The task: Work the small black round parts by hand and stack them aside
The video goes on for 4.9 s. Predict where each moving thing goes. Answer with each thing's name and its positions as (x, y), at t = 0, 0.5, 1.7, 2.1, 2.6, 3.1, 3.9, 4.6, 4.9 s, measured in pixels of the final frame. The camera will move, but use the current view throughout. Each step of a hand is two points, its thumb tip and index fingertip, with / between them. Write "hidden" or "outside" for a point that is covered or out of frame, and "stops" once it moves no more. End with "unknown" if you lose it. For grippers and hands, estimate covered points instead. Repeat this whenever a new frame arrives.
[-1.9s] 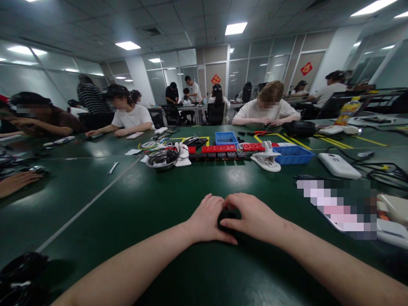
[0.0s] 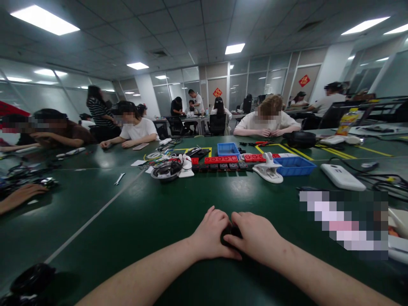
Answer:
left hand: (241, 261)/(235, 229) (237, 255)/(233, 236) (237, 243)/(229, 232) (234, 245)/(231, 231) (235, 249)/(230, 221) (238, 248)/(230, 228) (231, 252)/(232, 239) (241, 255)/(233, 229) (238, 251)/(232, 232)
right hand: (228, 236)/(234, 228) (239, 244)/(229, 236) (230, 231)/(233, 227) (238, 235)/(225, 239) (235, 228)/(228, 230) (228, 232)/(231, 226) (239, 241)/(235, 255) (228, 236)/(234, 231) (229, 236)/(234, 232)

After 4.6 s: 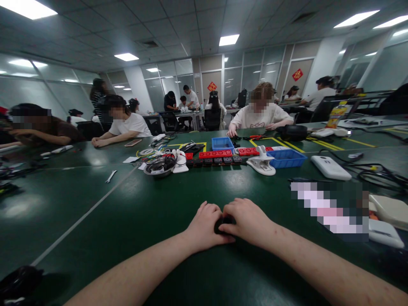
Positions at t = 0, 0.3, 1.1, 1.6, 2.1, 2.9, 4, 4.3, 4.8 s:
black round ring part: (226, 221) (226, 222) (228, 232) (229, 225) (228, 228) (228, 224) (227, 219) (228, 224) (227, 227)
left hand: (234, 245)/(226, 221) (231, 242)/(225, 224) (229, 248)/(228, 234) (237, 257)/(232, 219) (229, 244)/(225, 229) (234, 255)/(230, 219) (230, 248)/(230, 212) (233, 245)/(226, 227) (229, 241)/(227, 226)
right hand: (221, 228)/(227, 222) (222, 227)/(227, 223) (234, 236)/(224, 243) (223, 236)/(226, 224) (233, 237)/(224, 232) (222, 228)/(226, 221) (227, 223)/(225, 221) (226, 228)/(231, 226) (233, 232)/(222, 229)

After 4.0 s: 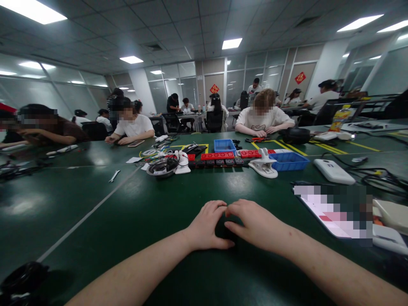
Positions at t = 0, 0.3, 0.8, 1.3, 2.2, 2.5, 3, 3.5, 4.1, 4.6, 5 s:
black round ring part: (229, 221) (230, 225) (228, 229) (227, 228) (229, 225) (229, 234) (229, 225) (229, 227) (231, 231) (231, 235) (233, 228)
left hand: (231, 249)/(232, 214) (235, 247)/(228, 228) (230, 243)/(229, 228) (232, 249)/(233, 224) (233, 245)/(230, 226) (230, 248)/(229, 235) (235, 253)/(233, 215) (236, 251)/(232, 225) (232, 246)/(228, 233) (233, 254)/(233, 229) (241, 261)/(234, 222)
right hand: (229, 225)/(227, 223) (228, 230)/(233, 227) (235, 234)/(224, 230) (237, 242)/(227, 249) (230, 231)/(228, 225) (238, 238)/(226, 246) (229, 229)/(224, 232) (227, 229)/(232, 227) (236, 236)/(226, 235) (234, 238)/(221, 241) (234, 233)/(233, 223)

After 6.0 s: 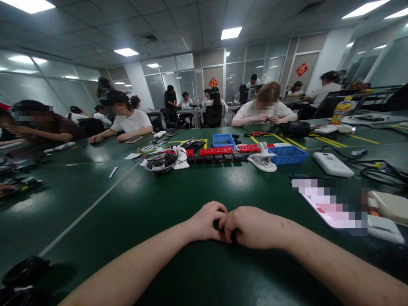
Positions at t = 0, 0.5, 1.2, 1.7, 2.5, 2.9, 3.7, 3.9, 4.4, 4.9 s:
black round ring part: (232, 232) (229, 221) (229, 223) (231, 234) (230, 223) (229, 222) (228, 235) (229, 220) (229, 225) (230, 236)
left hand: (230, 244)/(228, 229) (235, 252)/(233, 217) (233, 246)/(231, 222) (228, 246)/(230, 231) (236, 249)/(233, 220) (233, 247)/(232, 222) (232, 251)/(234, 223) (234, 254)/(235, 215) (235, 250)/(231, 226) (230, 250)/(231, 235)
right hand: (240, 236)/(230, 248) (228, 227)/(226, 221) (228, 233)/(227, 223) (238, 237)/(223, 243) (229, 230)/(229, 223) (231, 232)/(225, 221) (232, 232)/(226, 241) (230, 225)/(227, 221) (228, 234)/(227, 225) (240, 240)/(227, 246)

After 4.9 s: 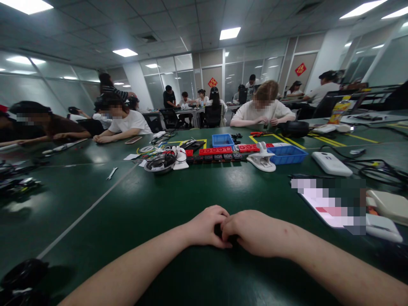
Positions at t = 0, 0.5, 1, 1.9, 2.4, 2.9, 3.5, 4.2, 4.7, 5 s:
black round ring part: (219, 230) (220, 233) (220, 226) (214, 223) (218, 225) (218, 213) (213, 205) (216, 206) (207, 200) (170, 204)
black round ring part: (229, 235) (230, 229) (228, 221) (225, 227) (226, 219) (229, 195) (232, 201) stops
left hand: (229, 250)/(231, 235) (231, 255)/(236, 221) (231, 238)/(227, 223) (223, 236)/(225, 226) (228, 241)/(231, 214) (225, 221)/(220, 210) (221, 209)/(214, 190) (215, 201)/(217, 189) (208, 206)/(209, 198) (171, 208)/(171, 203)
right hand: (239, 240)/(226, 246) (229, 234)/(223, 235) (225, 227)/(226, 220) (232, 230)/(222, 237) (227, 229)/(220, 222) (226, 200)/(218, 192) (230, 208)/(228, 194) (238, 183)/(237, 182) (235, 185)/(236, 184) (234, 186)/(235, 185)

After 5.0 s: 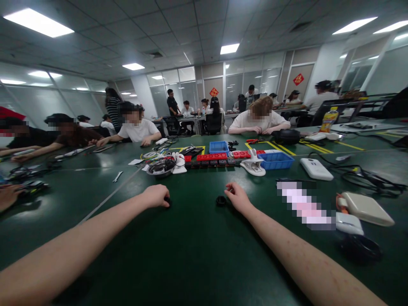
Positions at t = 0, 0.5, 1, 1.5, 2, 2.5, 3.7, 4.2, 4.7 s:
black round ring part: (168, 202) (138, 218) (101, 237) (89, 248) stops
black round ring part: (221, 201) (221, 201) (221, 201) (221, 201) (222, 199) (194, 202) hidden (70, 243) (83, 243)

